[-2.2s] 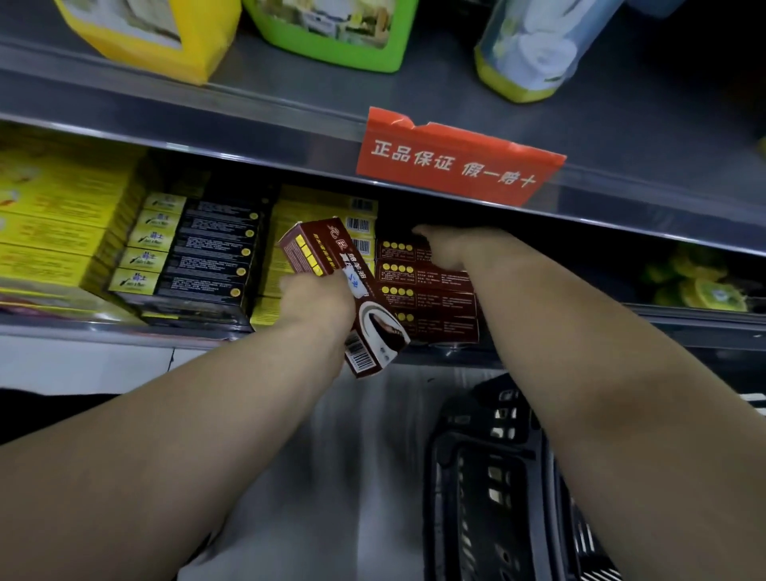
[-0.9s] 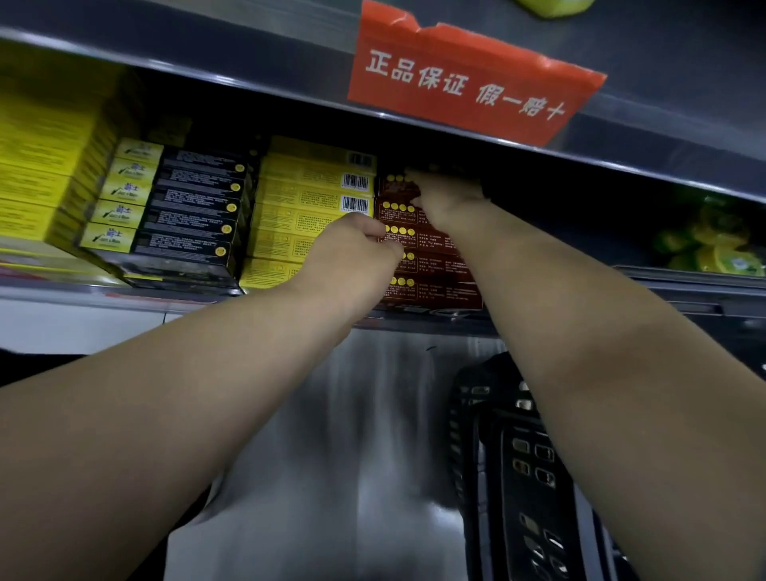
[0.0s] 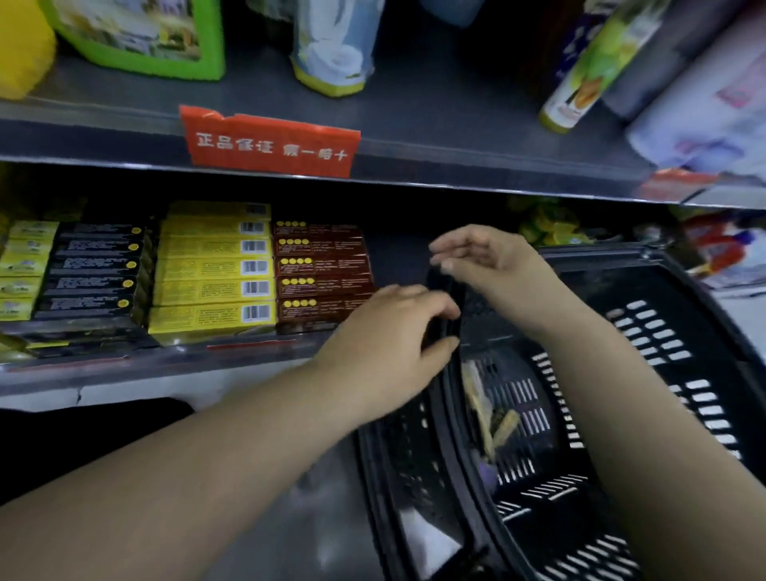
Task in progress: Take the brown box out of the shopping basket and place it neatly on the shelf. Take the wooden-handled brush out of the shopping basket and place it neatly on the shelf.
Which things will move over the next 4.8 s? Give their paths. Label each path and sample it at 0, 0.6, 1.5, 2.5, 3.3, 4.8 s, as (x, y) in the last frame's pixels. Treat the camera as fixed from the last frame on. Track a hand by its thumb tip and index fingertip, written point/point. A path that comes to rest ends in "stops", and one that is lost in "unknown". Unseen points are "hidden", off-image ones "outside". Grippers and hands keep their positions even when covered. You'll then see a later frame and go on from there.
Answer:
black shopping basket: (580, 419) (624, 429) (611, 439) stops
wooden brush with black tuft: hidden hidden (529, 376) (481, 301) (509, 314) (489, 285)
wooden brush with brown bristles: hidden hidden hidden hidden (534, 329) (520, 315)
left hand: (464, 329)/(466, 299) (519, 394)/(511, 392) (527, 347)/(505, 318) (481, 349)/(503, 335) (561, 380)/(542, 352) (531, 332)/(536, 305)
right hand: (441, 268)/(431, 254) (451, 433)/(456, 420) (566, 336)/(545, 338) (427, 451)/(429, 443) (540, 327)/(512, 307) (547, 347)/(529, 332)

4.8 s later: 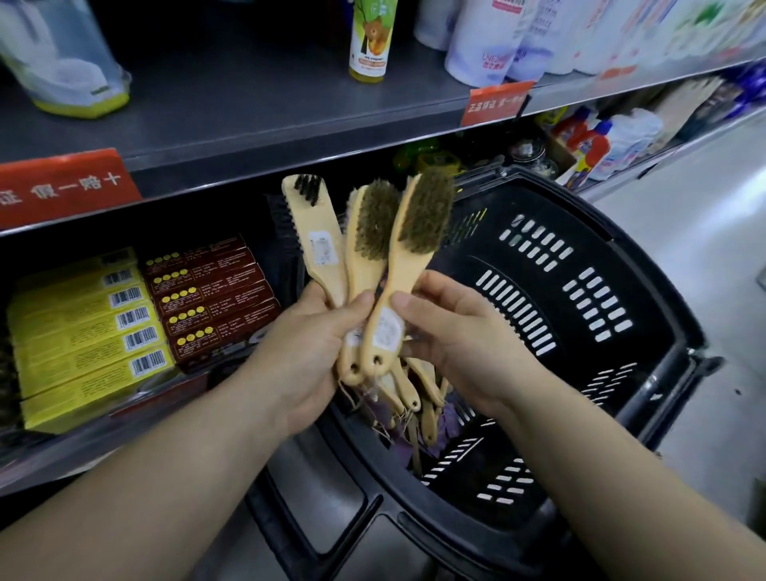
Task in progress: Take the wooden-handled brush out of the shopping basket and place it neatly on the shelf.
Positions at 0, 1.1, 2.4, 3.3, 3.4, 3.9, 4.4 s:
wooden brush with black tuft: (323, 258) (253, 261) (327, 266) (230, 255) (220, 256) (185, 258) (214, 304)
wooden brush with brown bristles: (364, 276) (294, 276) (364, 275) (266, 254) (258, 254) (233, 263) (253, 287)
wooden brush with brown bristles: (405, 270) (326, 274) (396, 275) (303, 256) (297, 256) (271, 267) (294, 278)
wooden brush with brown bristles: hidden hidden (429, 287) (334, 273) (329, 278) (305, 282) (331, 284)
wooden brush with brown bristles: hidden hidden hidden (395, 341) (412, 323) (403, 302) (387, 282)
left hand: (375, 289)/(379, 260) (328, 291)/(310, 276) (436, 342)/(389, 286) (332, 327)/(302, 279) (315, 316)/(285, 281) (293, 314)/(253, 280) (325, 335)/(310, 305)
right hand: (390, 298)/(372, 289) (380, 369)/(375, 370) (399, 300)/(390, 323) (389, 359)/(397, 350) (399, 322)/(398, 338) (401, 290)/(361, 310) (387, 271)/(357, 307)

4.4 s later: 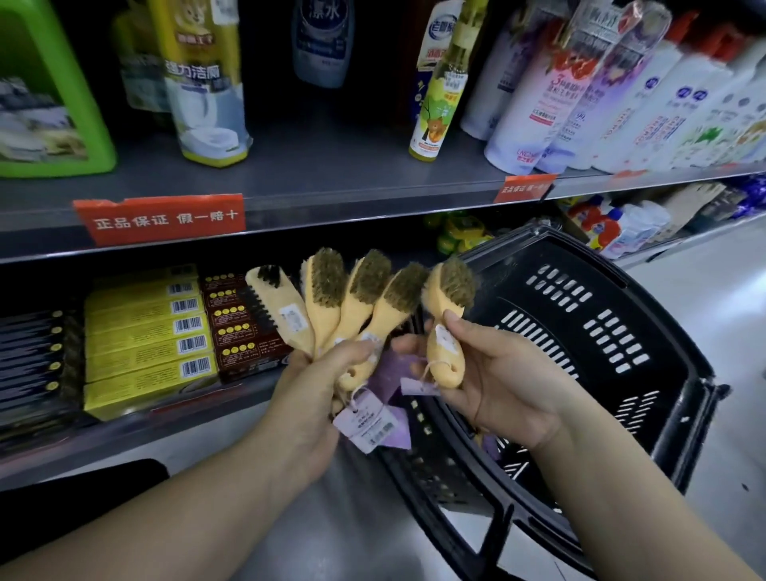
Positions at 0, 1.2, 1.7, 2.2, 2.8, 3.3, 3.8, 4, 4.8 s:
wooden brush with black tuft: (292, 321) (216, 290) (176, 280) (219, 291) (244, 297) (246, 301) (247, 302) (251, 301) (261, 302)
wooden brush with brown bristles: (323, 311) (253, 288) (209, 275) (238, 290) (258, 297) (268, 301) (266, 307) (270, 308) (284, 313)
wooden brush with brown bristles: (357, 309) (282, 301) (234, 270) (261, 288) (277, 294) (291, 301) (288, 303) (292, 303) (346, 300)
wooden brush with brown bristles: (385, 317) (298, 326) (257, 275) (281, 290) (297, 297) (362, 290) (326, 304) (327, 304) (325, 298)
wooden brush with brown bristles: (446, 321) (389, 332) (341, 308) (317, 314) stops
left hand: (381, 358)/(361, 333) (290, 325)/(270, 327) (255, 284)/(251, 285) (277, 305)/(278, 303) (297, 316)/(290, 300) (279, 325)/(280, 318) (290, 328)/(289, 316) (295, 328)/(292, 317) (288, 328)/(290, 324)
right hand: (442, 313)/(421, 336) (375, 340)/(368, 354) (334, 322)/(328, 328) (320, 329)/(315, 327) (335, 302)/(317, 316) (354, 310)/(349, 302) (332, 317)/(329, 312) (336, 311)/(338, 308) (349, 317)/(340, 311)

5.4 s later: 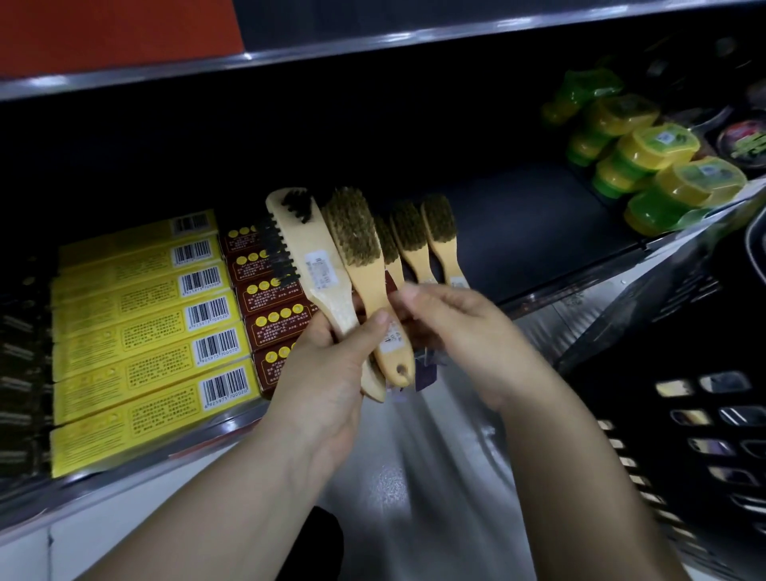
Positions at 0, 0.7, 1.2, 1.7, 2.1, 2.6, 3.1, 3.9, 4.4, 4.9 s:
black shopping basket: (700, 413) (700, 413) (700, 413) (700, 413) (700, 413) (700, 413) (700, 413) outside outside outside
wooden brush with black tuft: (324, 281) (366, 297) (415, 285) (527, 228) (502, 237) (510, 236) (547, 217) stops
wooden brush with brown bristles: (371, 285) (472, 246) (477, 236) stops
left hand: (389, 310)/(389, 286) (393, 339)/(409, 309) (446, 339)/(454, 309) (487, 333)/(478, 280) (484, 371)/(484, 310) (498, 358)/(505, 301) outside outside outside outside
right hand: (395, 294)/(374, 305) (476, 271)/(471, 270) (456, 284)/(435, 309) (521, 276)/(512, 244) (517, 272)/(507, 274) (543, 299)/(529, 270) outside (691, 391)/(679, 372) outside outside

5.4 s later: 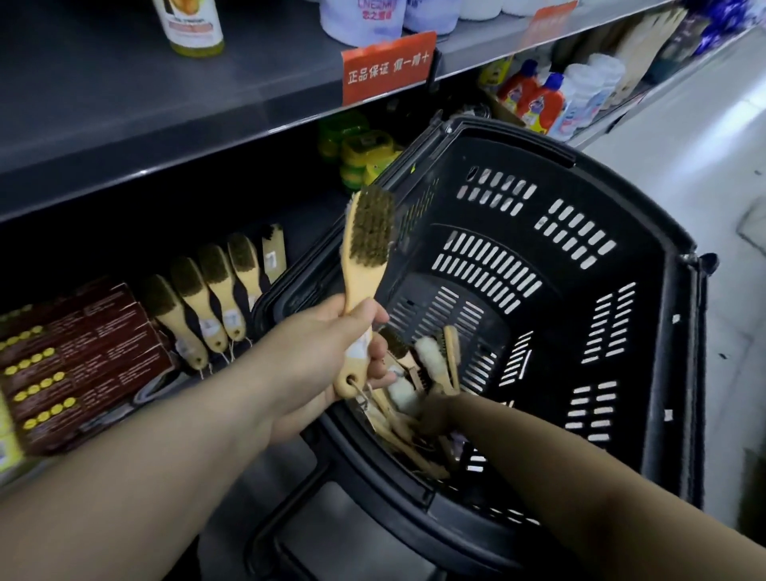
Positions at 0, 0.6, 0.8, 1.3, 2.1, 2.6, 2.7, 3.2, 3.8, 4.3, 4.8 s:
wooden brush with brown bristles: (361, 287) (356, 295) (364, 293) (343, 268) (316, 268) (305, 265) (307, 266) (304, 266) (289, 259) (300, 250) (274, 239)
wooden brush with black tuft: hidden (430, 304) (414, 302) (389, 278) (359, 272) (342, 250) (339, 250) (337, 255) (321, 246) (331, 235) (304, 223)
wooden brush with brown bristles: hidden hidden hidden hidden (421, 298) (376, 275) (369, 279) (363, 286) (353, 278) (362, 264) (341, 256)
wooden brush with white and brown bristles: hidden hidden hidden hidden hidden hidden hidden hidden (432, 267) (402, 267) (432, 251)
left hand: (377, 304)/(394, 323) (371, 322)/(381, 290) (382, 300)/(395, 277) (379, 322)/(377, 277) (354, 282)/(354, 271) (387, 280)/(365, 263) (395, 304)/(360, 268) (378, 315)/(365, 291) (364, 289)/(357, 269) (394, 328)/(371, 254) (372, 285)/(338, 235)
right hand: (413, 419)/(425, 408) (430, 334)/(403, 309) (416, 338)/(390, 305) (391, 390)/(372, 373) (448, 306)/(429, 311) (365, 365)/(352, 339) (355, 376)/(354, 361) (396, 440)/(400, 410) (424, 291)/(404, 273) (390, 296)/(371, 287) (413, 238)/(392, 257)

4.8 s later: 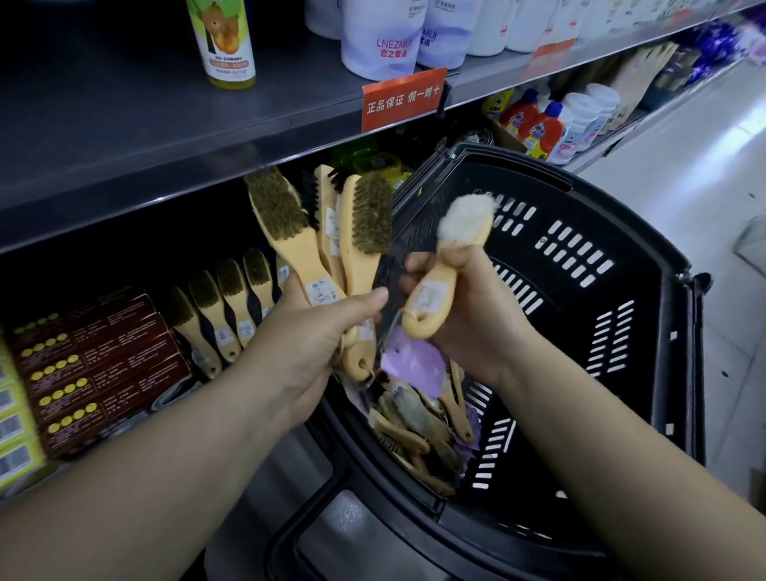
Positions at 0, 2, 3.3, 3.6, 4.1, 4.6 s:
wooden brush with brown bristles: (302, 254) (217, 273) (285, 337) (142, 285) (161, 304) (189, 311)
wooden brush with black tuft: (329, 240) (247, 251) (271, 302) (226, 291) (170, 277) (198, 287)
wooden brush with brown bristles: (361, 270) (276, 277) (318, 309) (186, 271) (199, 281) (223, 293)
wooden brush with white and brown bristles: (445, 266) (316, 289) (366, 302) (232, 274) (231, 283) (251, 296)
wooden brush with brown bristles: hidden (401, 371) (416, 274) (329, 266) (322, 272) (309, 276)
left hand: (392, 297)/(358, 250) (302, 331)/(278, 291) (390, 333)/(336, 321) (235, 293)/(202, 300) (240, 313)/(196, 285) (258, 321)/(232, 303)
right hand: (428, 255)/(408, 271) (400, 396)/(398, 397) (407, 297)/(392, 298) (333, 270)/(309, 285) (320, 298)/(314, 298) (317, 289)/(324, 290)

